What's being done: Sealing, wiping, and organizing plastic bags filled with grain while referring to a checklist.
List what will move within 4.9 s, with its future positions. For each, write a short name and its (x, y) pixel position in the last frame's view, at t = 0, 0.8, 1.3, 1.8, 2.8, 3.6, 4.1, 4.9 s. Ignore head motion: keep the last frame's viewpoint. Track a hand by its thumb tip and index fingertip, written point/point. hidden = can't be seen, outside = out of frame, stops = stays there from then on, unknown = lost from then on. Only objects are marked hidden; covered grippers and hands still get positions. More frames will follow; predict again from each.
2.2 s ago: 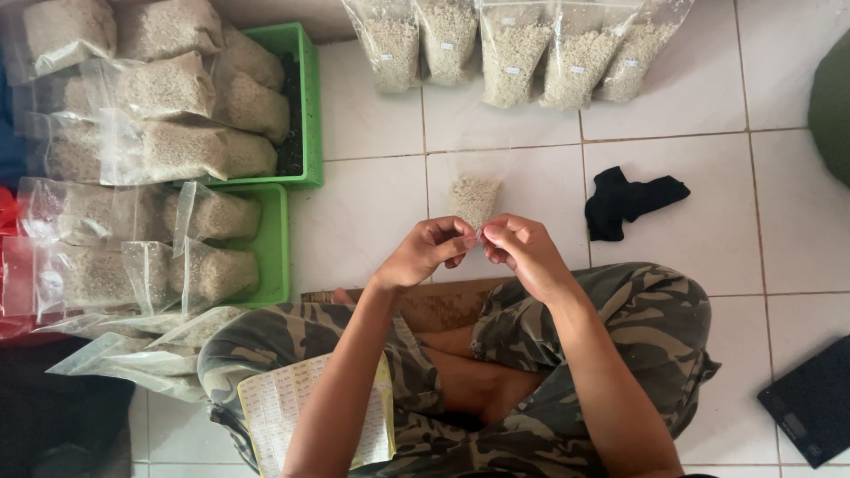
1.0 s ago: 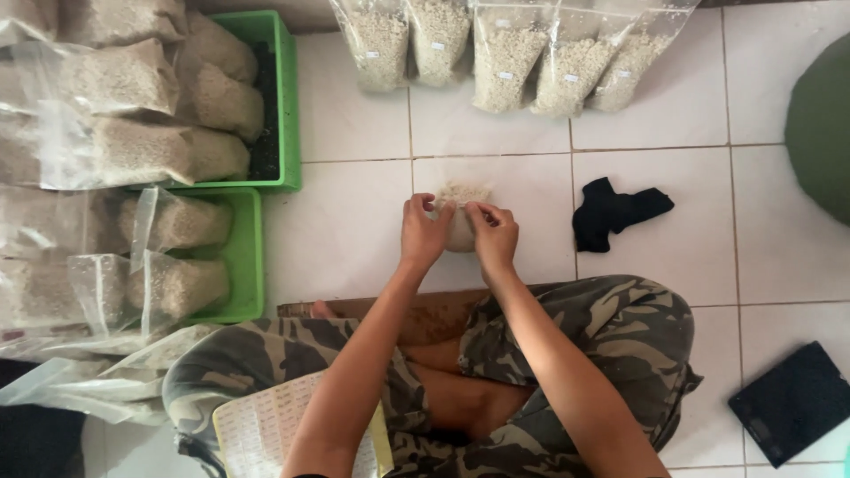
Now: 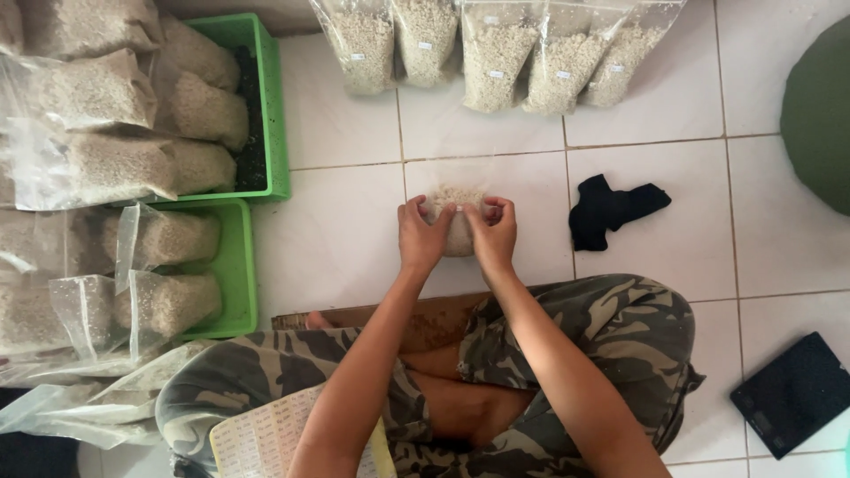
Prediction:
clear zip bag of grain: (457, 212) (453, 177) (437, 57) (434, 53) stops
black cloth: (610, 210) (610, 210) (610, 210) (610, 210) (610, 210) (639, 213) (460, 274) (581, 206)
left hand: (453, 206)/(424, 201) (427, 187)/(419, 173) (426, 190)/(416, 177) (426, 186)/(419, 174) (427, 185)/(423, 173) (274, 409)/(262, 375) (211, 383)/(200, 366) (213, 364)/(201, 351)
right hand: (462, 205)/(483, 202) (487, 161)/(495, 158) (471, 39)/(479, 33) (474, 35)/(478, 31) (436, 159)/(447, 138) (595, 215)/(590, 208) (470, 253)/(467, 229) (547, 223)/(542, 202)

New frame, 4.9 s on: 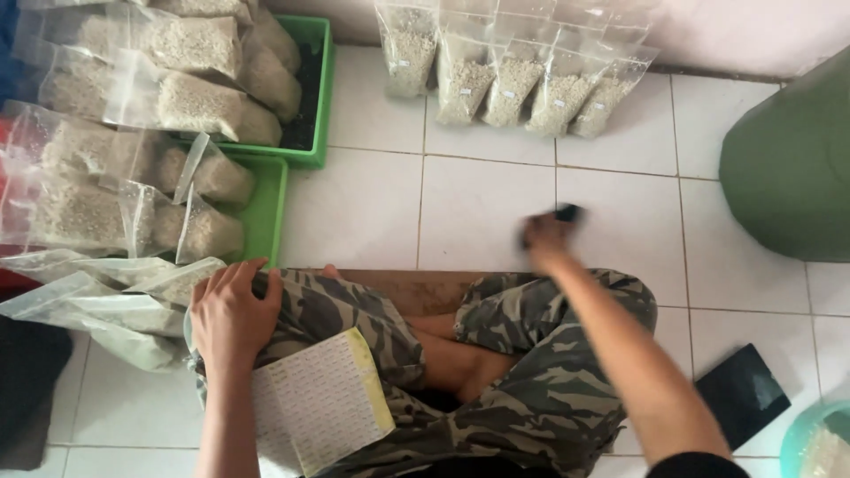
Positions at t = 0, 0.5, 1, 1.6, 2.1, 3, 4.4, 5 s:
black cloth: (555, 223) (391, 149) (392, 159) (605, 195) (380, 194) (609, 216) (630, 244) (630, 244)
left hand: (273, 274)/(264, 263) (270, 263)/(261, 254) (270, 265)/(260, 259) (270, 270)/(260, 262) (267, 272)/(256, 265) (262, 290)/(252, 283) (129, 100)/(85, 93) (121, 102)/(124, 109)
right hand: (527, 241)/(524, 224) (417, 186)/(394, 152) (383, 192)/(381, 164) (592, 218)/(600, 188) (372, 212)/(374, 188) (577, 224)/(604, 212) (420, 281)/(416, 268) (427, 283)/(424, 274)

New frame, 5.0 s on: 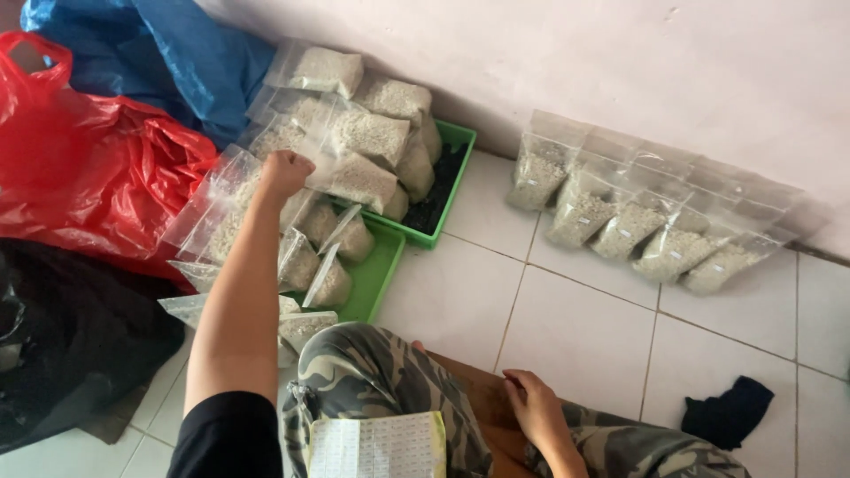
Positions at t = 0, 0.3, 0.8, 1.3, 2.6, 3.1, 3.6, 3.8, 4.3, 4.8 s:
clear zip bag of grain: (355, 179) (358, 185) (434, 256) (449, 245) (409, 208) (412, 209) (410, 215) (408, 200) (408, 183) (408, 188)
left hand: (308, 166)/(307, 171) (319, 170)/(319, 170) (426, 229)/(434, 219) (441, 251)/(423, 205) (441, 236)/(414, 217) (439, 238)/(413, 217) (444, 237)/(417, 215) (438, 233)/(408, 214) (403, 205)/(409, 201) (413, 218)/(406, 207)
right hand: (509, 387)/(507, 377) (512, 398)/(510, 384) (500, 340)/(515, 308) (447, 272)/(452, 250) (428, 176)/(443, 128) (424, 169)/(434, 121) (404, 210)/(380, 135) (378, 205)/(405, 151) (402, 180)/(407, 159) (421, 146)/(430, 104)

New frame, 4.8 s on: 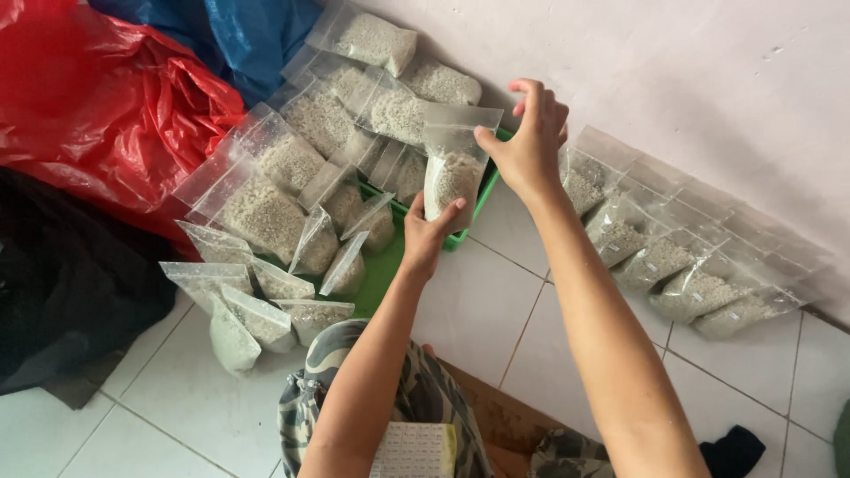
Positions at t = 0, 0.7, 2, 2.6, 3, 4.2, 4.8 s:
clear zip bag of grain: (454, 173) (458, 178) (456, 181) (457, 178) (501, 204) outside outside
left hand: (458, 205)/(448, 192) (465, 209)/(453, 195) (461, 209)/(451, 195) (464, 205)/(451, 195) (499, 243)/(491, 214) outside (655, 457)/(652, 464)
right hand: (484, 131)/(508, 89) (467, 118)/(469, 100) (455, 136)/(468, 97) (497, 135)/(500, 127) (549, 181)/(552, 181) outside (702, 469)/(683, 461)

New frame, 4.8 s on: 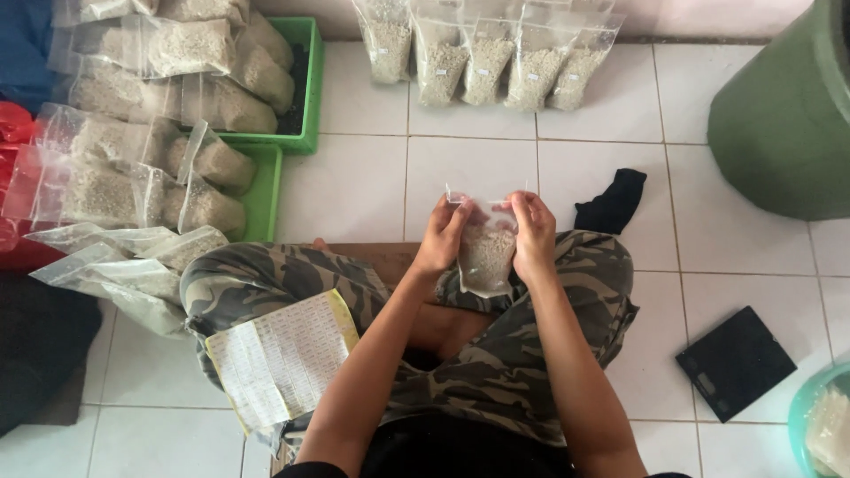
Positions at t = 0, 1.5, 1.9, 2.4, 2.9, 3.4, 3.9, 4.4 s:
clear zip bag of grain: (487, 248) (488, 241) (488, 242) (489, 242) (492, 245) (471, 201) (459, 179) (455, 176)
left hand: (469, 202)/(478, 211) (492, 205)/(492, 207) (484, 205)/(484, 206) (489, 204)/(487, 204) (487, 212)/(486, 211) (464, 195)/(460, 184) (441, 173)/(440, 167) (426, 172)/(428, 165)
right hand: (517, 193)/(510, 199) (495, 203)/(511, 195) (496, 202)/(511, 201) (497, 203)/(514, 201) (507, 215)/(513, 214) (494, 192)/(498, 189) (483, 178)/(485, 175) (483, 178)/(486, 173)

